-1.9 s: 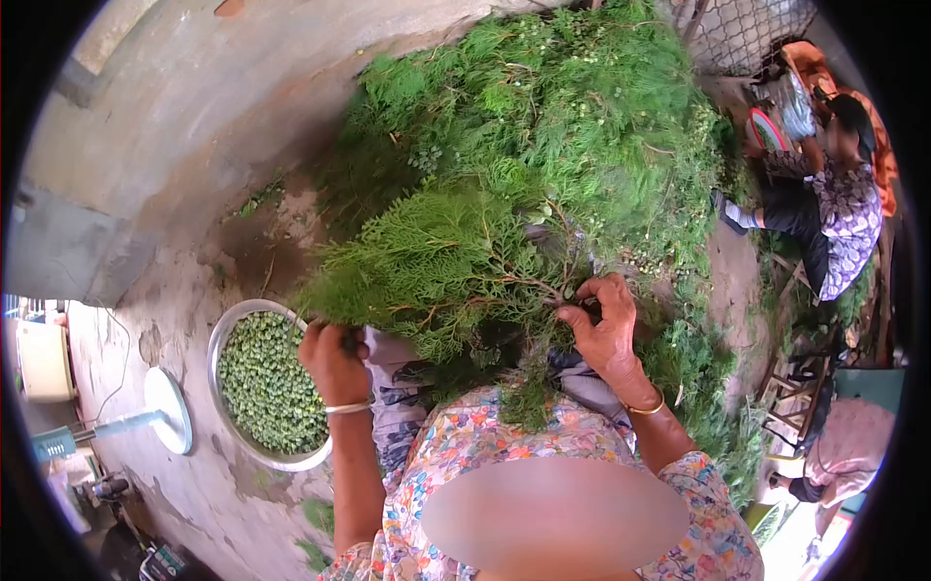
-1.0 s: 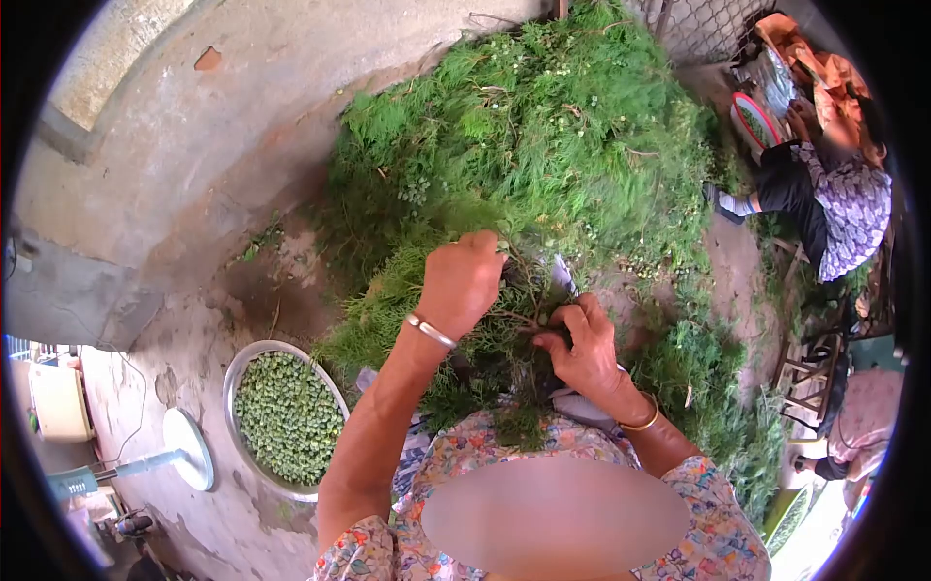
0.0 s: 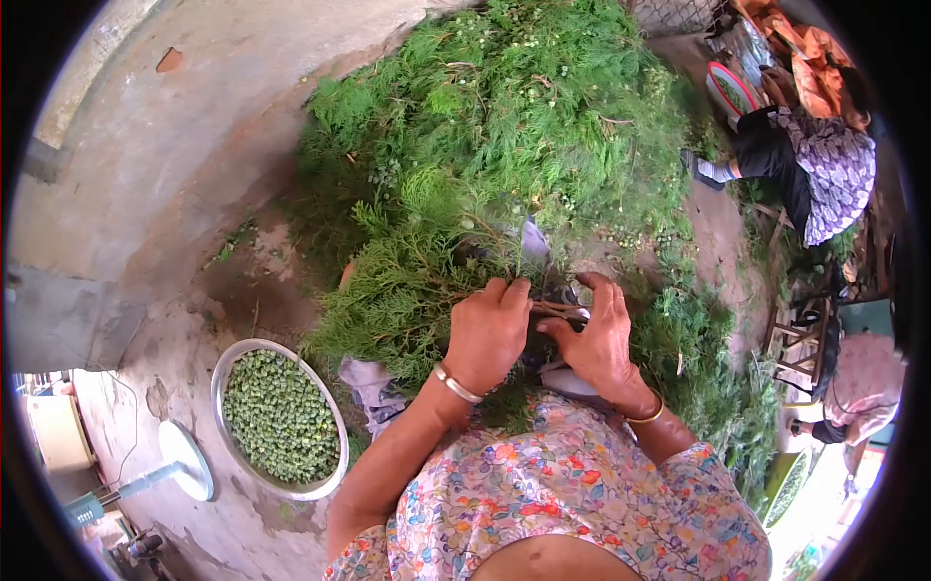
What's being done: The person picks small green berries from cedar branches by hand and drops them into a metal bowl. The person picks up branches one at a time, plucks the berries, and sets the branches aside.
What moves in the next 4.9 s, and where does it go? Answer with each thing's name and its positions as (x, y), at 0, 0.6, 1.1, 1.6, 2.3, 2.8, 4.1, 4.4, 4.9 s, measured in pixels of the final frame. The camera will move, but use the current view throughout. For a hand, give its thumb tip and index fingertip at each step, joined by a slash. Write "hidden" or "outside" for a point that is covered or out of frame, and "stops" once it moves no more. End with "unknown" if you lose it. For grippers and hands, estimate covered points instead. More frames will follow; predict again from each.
green cedar branch: (433, 290) (411, 304) (414, 317) (417, 304) (401, 318) (513, 279) (435, 298) (442, 299) (439, 283)
left hand: (532, 304)/(526, 291) (505, 285)/(500, 284) (230, 409)/(232, 415) (231, 383)/(237, 380) (300, 373)/(300, 365) (259, 293)/(312, 235) (444, 337)/(434, 320) (475, 340)/(469, 320) (474, 312)/(464, 305)
right hand: (544, 324)/(586, 273) (550, 317)/(571, 286) (542, 316)/(566, 281) (549, 319)/(566, 287) (530, 338)/(537, 339) (609, 283)/(581, 260) (536, 325)/(527, 329) (542, 324)/(527, 330) (516, 308)/(509, 297)

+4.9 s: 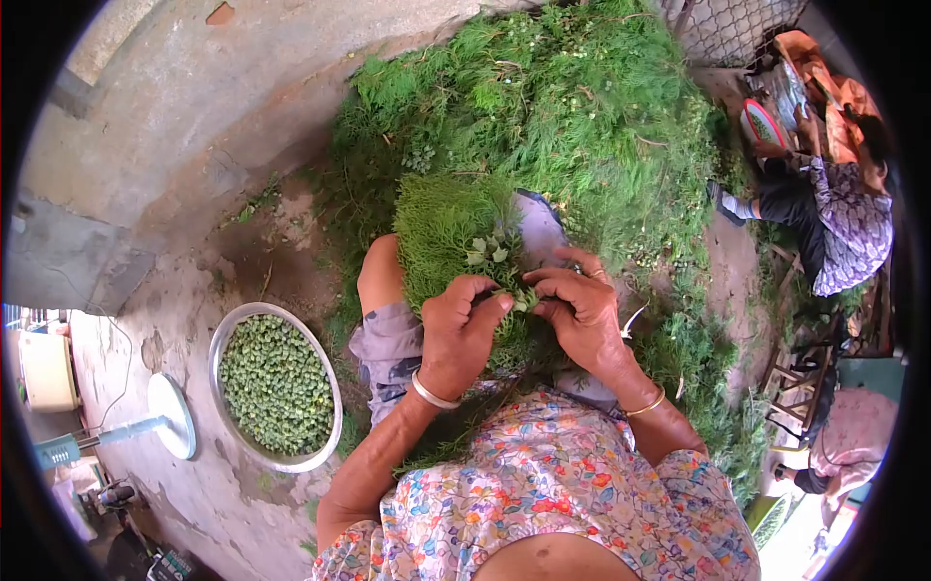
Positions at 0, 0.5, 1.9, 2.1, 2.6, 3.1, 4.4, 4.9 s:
green cedar branch: (473, 269) (484, 257) (476, 254) (495, 281) (470, 281) (470, 280) (491, 304) (494, 309)
left hand: (505, 301)/(495, 293) (510, 271)/(519, 283) (520, 280)/(505, 279) (492, 255)/(496, 258) (504, 325)/(497, 311) (492, 308)/(485, 305) (502, 259)/(484, 239) (502, 259)/(489, 243)

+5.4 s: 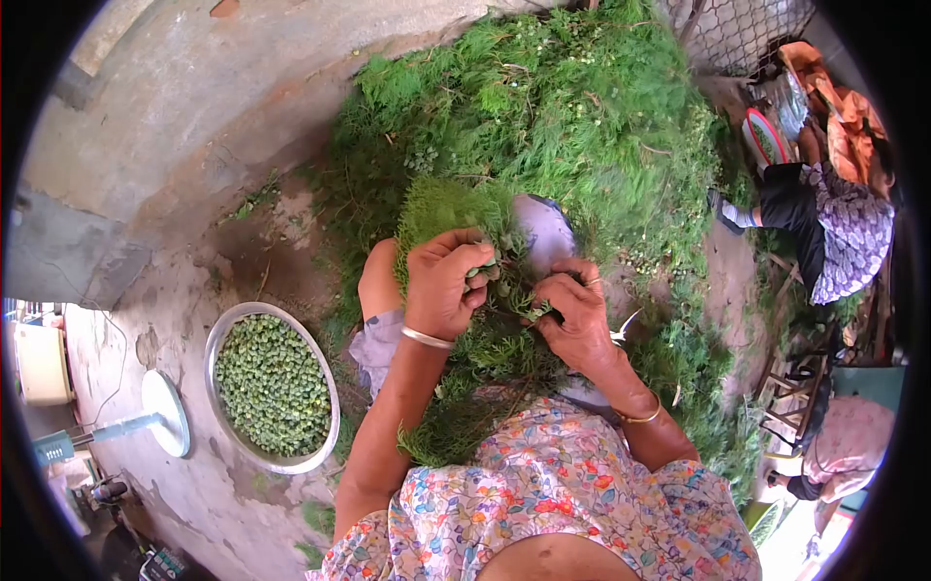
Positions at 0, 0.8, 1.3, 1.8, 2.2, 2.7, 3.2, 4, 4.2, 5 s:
green cedar branch: (492, 305) (466, 300) (472, 298) (477, 295) (477, 294) (481, 295) (480, 293) (492, 293) (489, 294) (497, 316)
left hand: (489, 249)/(486, 243) (226, 376)/(215, 368) (435, 269)/(426, 235) (462, 297)/(452, 282) (495, 216)/(460, 210) (483, 244)/(452, 232) (456, 223)/(456, 218) (474, 225)/(458, 222) (465, 218)/(462, 224) (511, 249)/(492, 241)

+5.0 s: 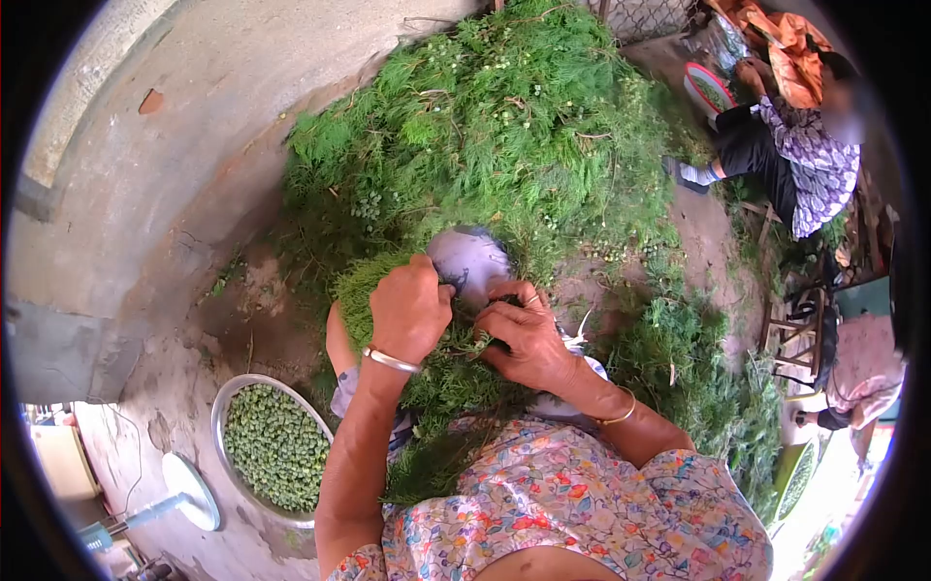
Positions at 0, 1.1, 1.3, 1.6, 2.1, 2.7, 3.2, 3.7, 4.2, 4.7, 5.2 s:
green cedar branch: (444, 356) (432, 342) (425, 340) (433, 345) (431, 347) (431, 350) (437, 348) (430, 333) (416, 315) (432, 331) (420, 331)
left hand: (445, 288)/(423, 285) (415, 306)/(414, 284) (365, 289)/(353, 271) (416, 304)/(417, 294) (420, 306)/(415, 312) (431, 306)/(429, 312) (441, 293)/(430, 313) (361, 329)/(375, 316) (456, 329)/(438, 330) (362, 306)/(371, 299) (417, 356)/(407, 355)

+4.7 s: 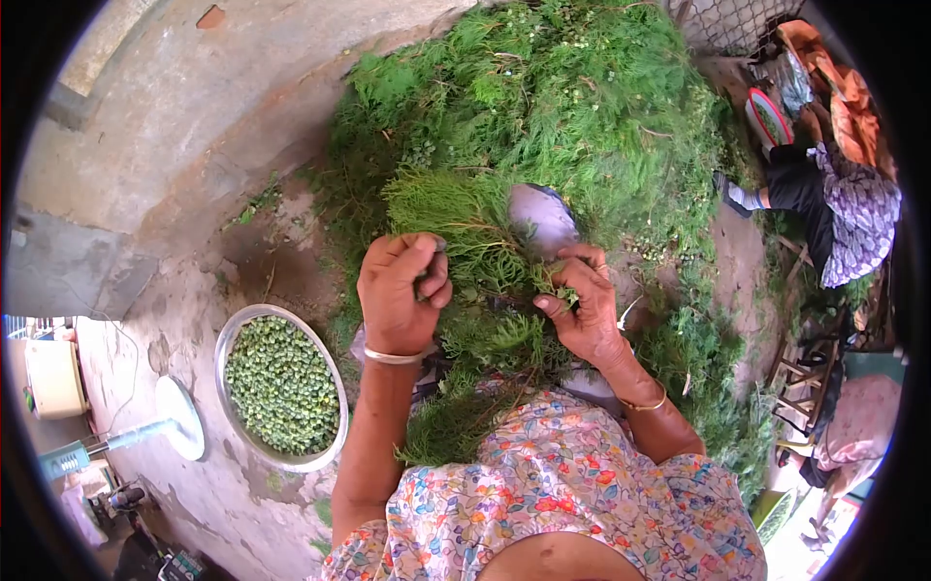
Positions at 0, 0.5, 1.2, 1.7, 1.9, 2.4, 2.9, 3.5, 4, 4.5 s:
green cedar branch: (487, 283) (475, 281) (473, 287) (472, 290) (468, 287) (481, 278) (472, 279) (474, 282) (480, 293) (468, 281)
left hand: (425, 241)/(434, 236) (467, 305)/(455, 304) (274, 340)/(266, 317) (240, 382)/(238, 383) (271, 349)/(272, 333) (467, 282)/(453, 273) (464, 297)/(454, 290) (435, 281)/(455, 272) (461, 245)/(458, 240) (484, 323)/(476, 305)
right hand: (538, 300)/(553, 283) (535, 300)/(553, 282) (537, 295)/(558, 280) (536, 297)/(554, 282) (534, 296)/(553, 280) (532, 299)/(551, 283) (528, 299)/(547, 283) (538, 302)/(532, 282) stops

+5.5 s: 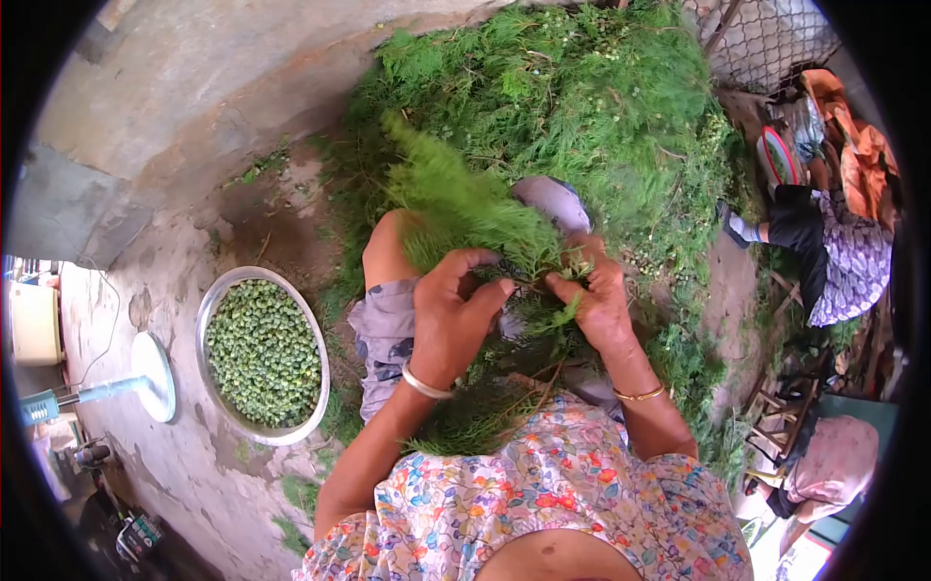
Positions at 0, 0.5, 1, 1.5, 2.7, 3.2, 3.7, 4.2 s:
green cedar branch: (509, 259) (519, 257) (521, 256) (504, 265) (495, 271) (487, 273) (501, 287) (534, 232)
handful of small green berries: hidden hidden hidden (425, 262) hidden hidden (330, 326) hidden
left hand: (507, 284)/(502, 268) (526, 284)/(515, 292) (535, 248)/(526, 250) (421, 234)/(427, 243) (501, 302)/(497, 293) (495, 302)/(487, 289) (330, 294)/(340, 296) (254, 313)/(230, 302)
right hand: (549, 282)/(562, 264) (561, 280)/(563, 269) (555, 280)/(564, 266) (559, 281)/(568, 262) (545, 285)/(561, 271) (541, 288)/(551, 278) (557, 279)/(572, 267) (583, 224)/(588, 222)

